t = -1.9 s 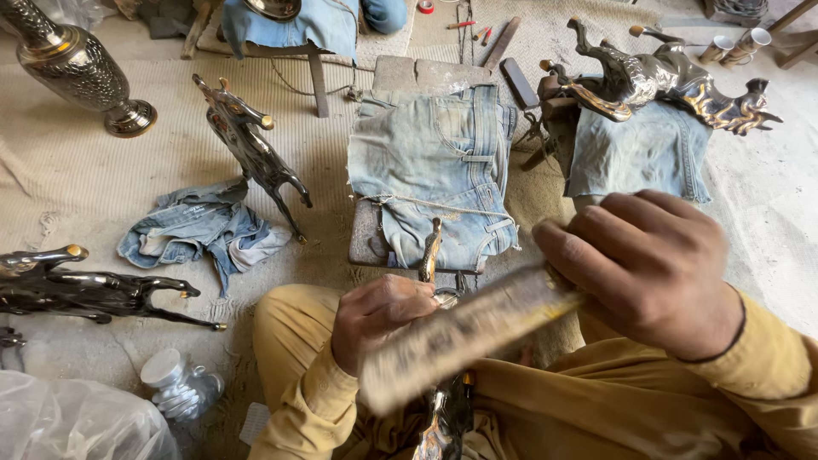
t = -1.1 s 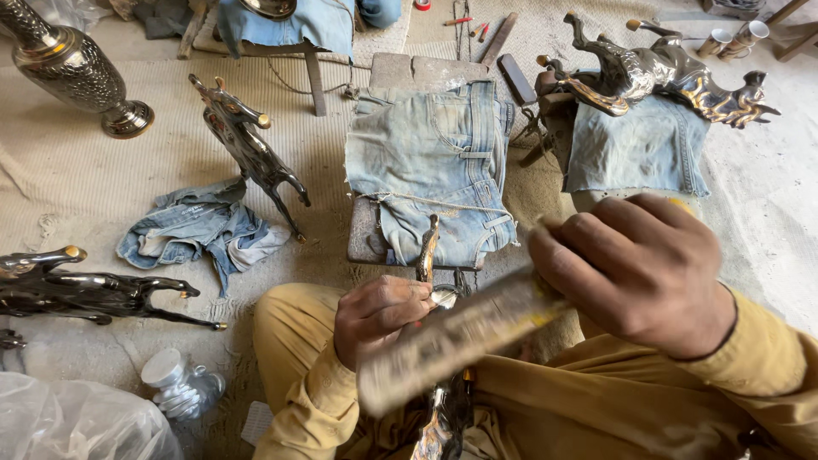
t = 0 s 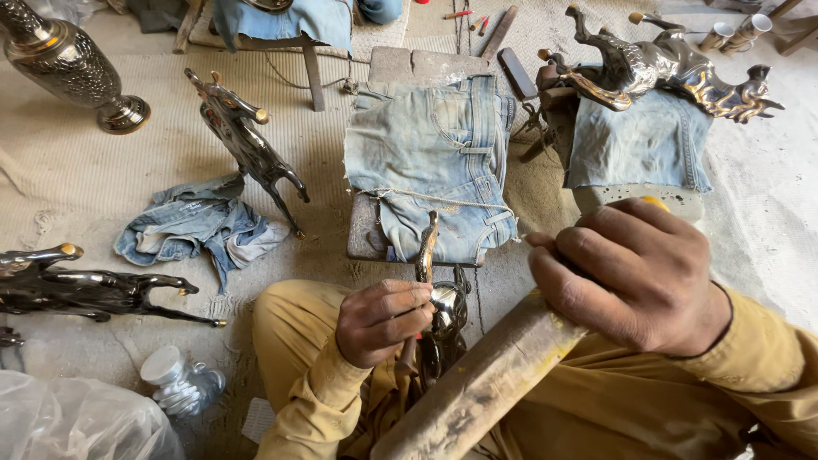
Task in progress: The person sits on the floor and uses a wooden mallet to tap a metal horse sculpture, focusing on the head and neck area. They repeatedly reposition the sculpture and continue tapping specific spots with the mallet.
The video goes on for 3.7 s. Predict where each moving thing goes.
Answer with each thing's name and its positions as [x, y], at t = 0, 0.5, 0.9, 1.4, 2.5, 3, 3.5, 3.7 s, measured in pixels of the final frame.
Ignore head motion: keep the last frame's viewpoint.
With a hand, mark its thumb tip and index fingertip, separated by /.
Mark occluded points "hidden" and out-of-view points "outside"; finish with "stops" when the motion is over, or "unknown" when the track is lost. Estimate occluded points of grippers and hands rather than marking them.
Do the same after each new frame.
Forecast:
flat wooden mallet: [498, 371] [486, 335] [515, 378] [514, 385] [499, 374] [506, 378] [748, 267] [778, 334]
small chisel with red band: [409, 348] [420, 336] [414, 351] [419, 342] [418, 348] [421, 346] [393, 307] [402, 303]
left hand: [433, 320]/[430, 314] [436, 320]/[428, 317] [430, 326]/[439, 318] [437, 316]/[434, 324] [434, 320]/[431, 320] [432, 322]/[432, 322] [399, 317]/[419, 315] [411, 310]/[431, 301]
right hand: [534, 261]/[538, 258] [540, 233]/[538, 237] [531, 264]/[538, 266] [526, 256]/[536, 275] [525, 247]/[536, 266] [534, 247]/[543, 267] [706, 230]/[733, 212] [717, 307]/[734, 300]

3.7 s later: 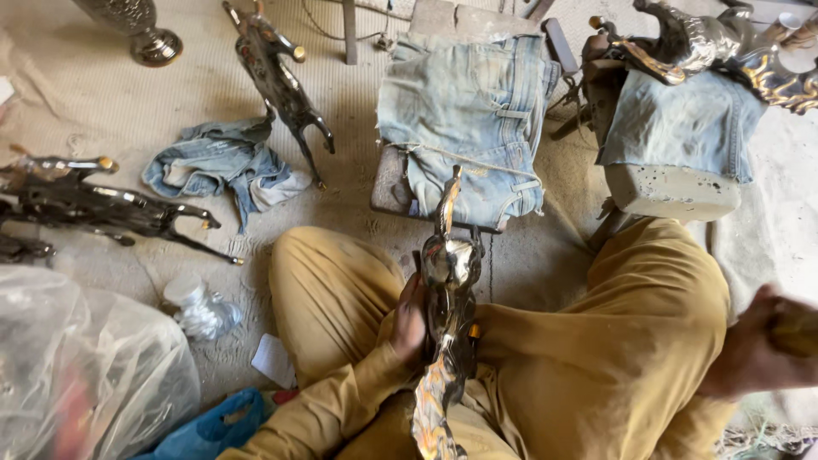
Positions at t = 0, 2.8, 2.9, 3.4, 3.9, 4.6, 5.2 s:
metal horse sculpture with golden mane: [450, 313] [416, 311] [418, 314] [473, 308] [537, 278] [476, 161] [451, 157]
small chisel with red band: [417, 262] hidden hidden hidden [464, 245] [419, 143] [405, 160]
left hand: [424, 270]/[446, 264] [397, 271]/[419, 270] [398, 275]/[421, 273] [447, 275]/[461, 267] [472, 262]/[485, 266] [427, 144]/[438, 146] [414, 162]/[414, 171]
right hand: [737, 297]/[756, 293] outside outside outside/[504, 385] [602, 380]/[587, 346] [570, 113]/[558, 82] [517, 101]/[508, 76]

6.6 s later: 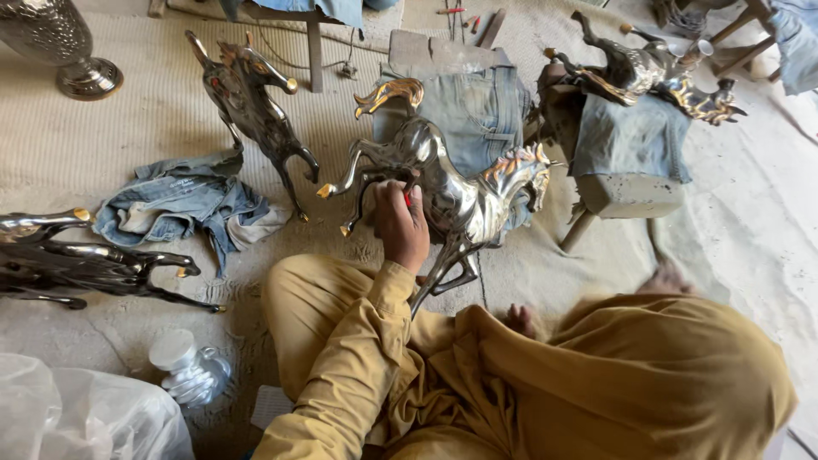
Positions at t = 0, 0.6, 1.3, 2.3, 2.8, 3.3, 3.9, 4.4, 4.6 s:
metal horse sculpture with golden mane: [454, 198] [460, 183] [466, 171] [483, 161] [502, 168] [508, 222] [661, 251] [718, 247] [666, 235]
small chisel with red band: [408, 195] [403, 197] [343, 245] [351, 160] [346, 150] hidden hidden [564, 188] [487, 224]
left hand: [420, 177]/[411, 183] [414, 184]/[407, 191] [343, 249]/[354, 248] [357, 156]/[350, 148] [373, 124]/[365, 132] [316, 189]/[335, 192] [431, 178]/[446, 183] [598, 169]/[594, 178] [512, 213]/[513, 225]
right hand: [685, 281]/[667, 268] [619, 305]/[612, 291] [451, 270]/[440, 259] [473, 208]/[480, 195] [483, 187]/[481, 172] [498, 256]/[501, 242] [598, 372]/[612, 329] [555, 320]/[605, 303] [527, 284]/[563, 267]

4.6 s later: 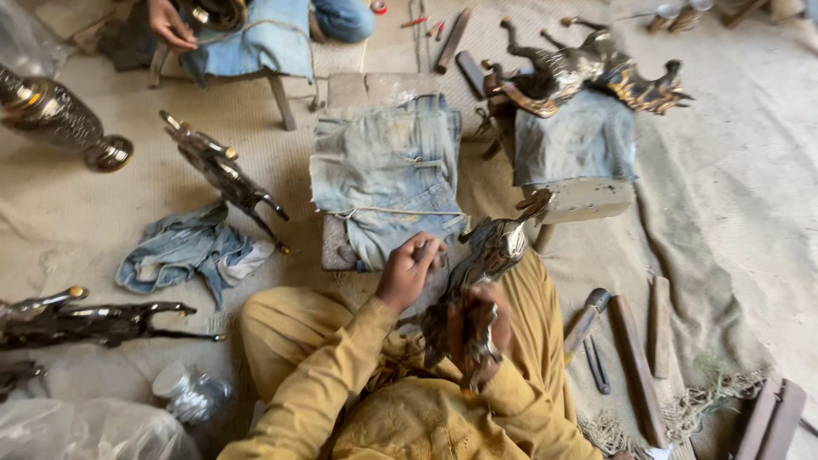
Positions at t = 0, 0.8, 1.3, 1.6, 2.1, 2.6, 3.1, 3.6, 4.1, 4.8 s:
metal horse sculpture with golden mane: [470, 287] [411, 261] [404, 269] stops
flat wooden mallet: [636, 368] [636, 368] [636, 368] [636, 368] [641, 305] [555, 265] [571, 268] [584, 264] [596, 258] [558, 270]
small chisel with red band: [422, 249] [390, 261] [414, 246] [427, 246] [444, 249] [465, 258] [478, 267] stops
left hand: [443, 237]/[448, 246] [395, 267]/[399, 257] [426, 262]/[421, 243] [441, 264]/[434, 241] [454, 271]/[450, 244] [468, 282]/[478, 230] [478, 293]/[497, 254] [472, 292]/[487, 248] [471, 291]/[485, 246] [471, 292]/[487, 259]
right hand: [457, 304]/[479, 289] [418, 324]/[452, 260] [547, 309]/[572, 297] [547, 313]/[581, 323] [597, 285]/[629, 273] [542, 296]/[557, 264] [583, 283]/[587, 258] [587, 279]/[590, 253] [585, 281]/[597, 256] [575, 281]/[580, 255]

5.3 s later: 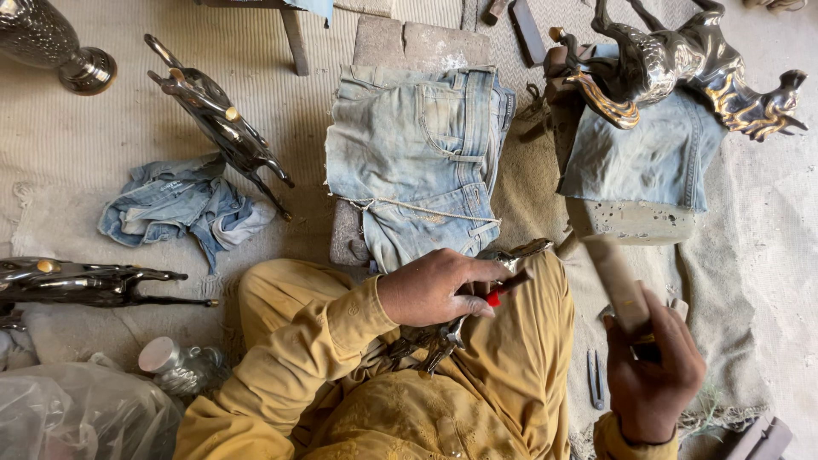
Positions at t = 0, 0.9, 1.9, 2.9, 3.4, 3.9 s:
flat wooden mallet: [622, 291] [592, 279] [582, 282] [610, 280] [567, 294] [549, 281]
small chisel with red band: [500, 293] [488, 286] [489, 302] [493, 311] [493, 311] [483, 305]
left hand: [496, 322]/[520, 280] [485, 314]/[506, 267] [484, 332]/[502, 290] [486, 340]/[507, 296] [485, 341]/[502, 304] [476, 335]/[487, 304]
right hand: [613, 311]/[625, 291] [587, 316]/[605, 275] [584, 301]/[588, 264] [585, 295]/[594, 278] [577, 308]/[589, 288] [572, 298]/[581, 270]

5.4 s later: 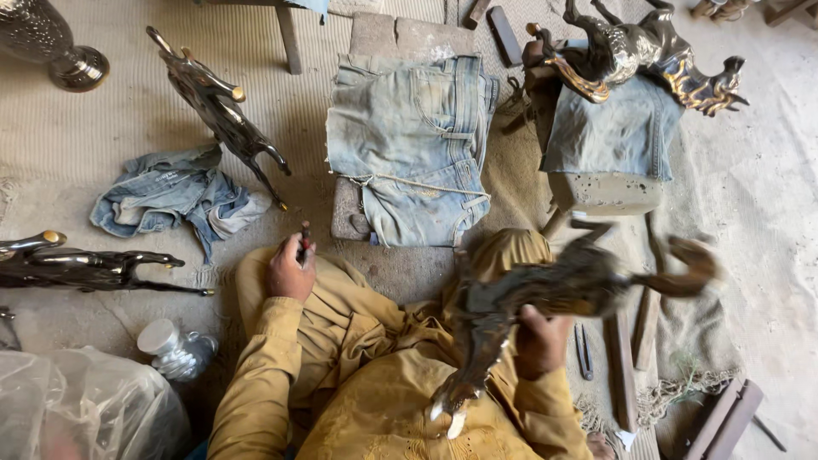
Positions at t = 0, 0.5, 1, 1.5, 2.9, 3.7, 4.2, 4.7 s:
metal horse sculpture with golden mane: [543, 291] [734, 359] [668, 304] stops
small chisel with red band: [304, 245] [302, 247] [297, 258] [270, 224] [231, 206] [385, 293] [394, 293] [389, 287]
dark metal horse sculpture: [220, 112] [220, 112] [220, 112] [220, 112] [239, 145] [492, 287] [454, 280] [432, 266]
left hand: [319, 232]/[308, 223] [320, 232]/[310, 222] [304, 236]/[295, 226] [277, 196]/[277, 198] [218, 193]/[228, 175] [389, 308]/[383, 315] [403, 300]/[404, 304] [399, 299]/[405, 293]
right hand: [526, 301]/[533, 274] [714, 335]/[766, 336] unknown

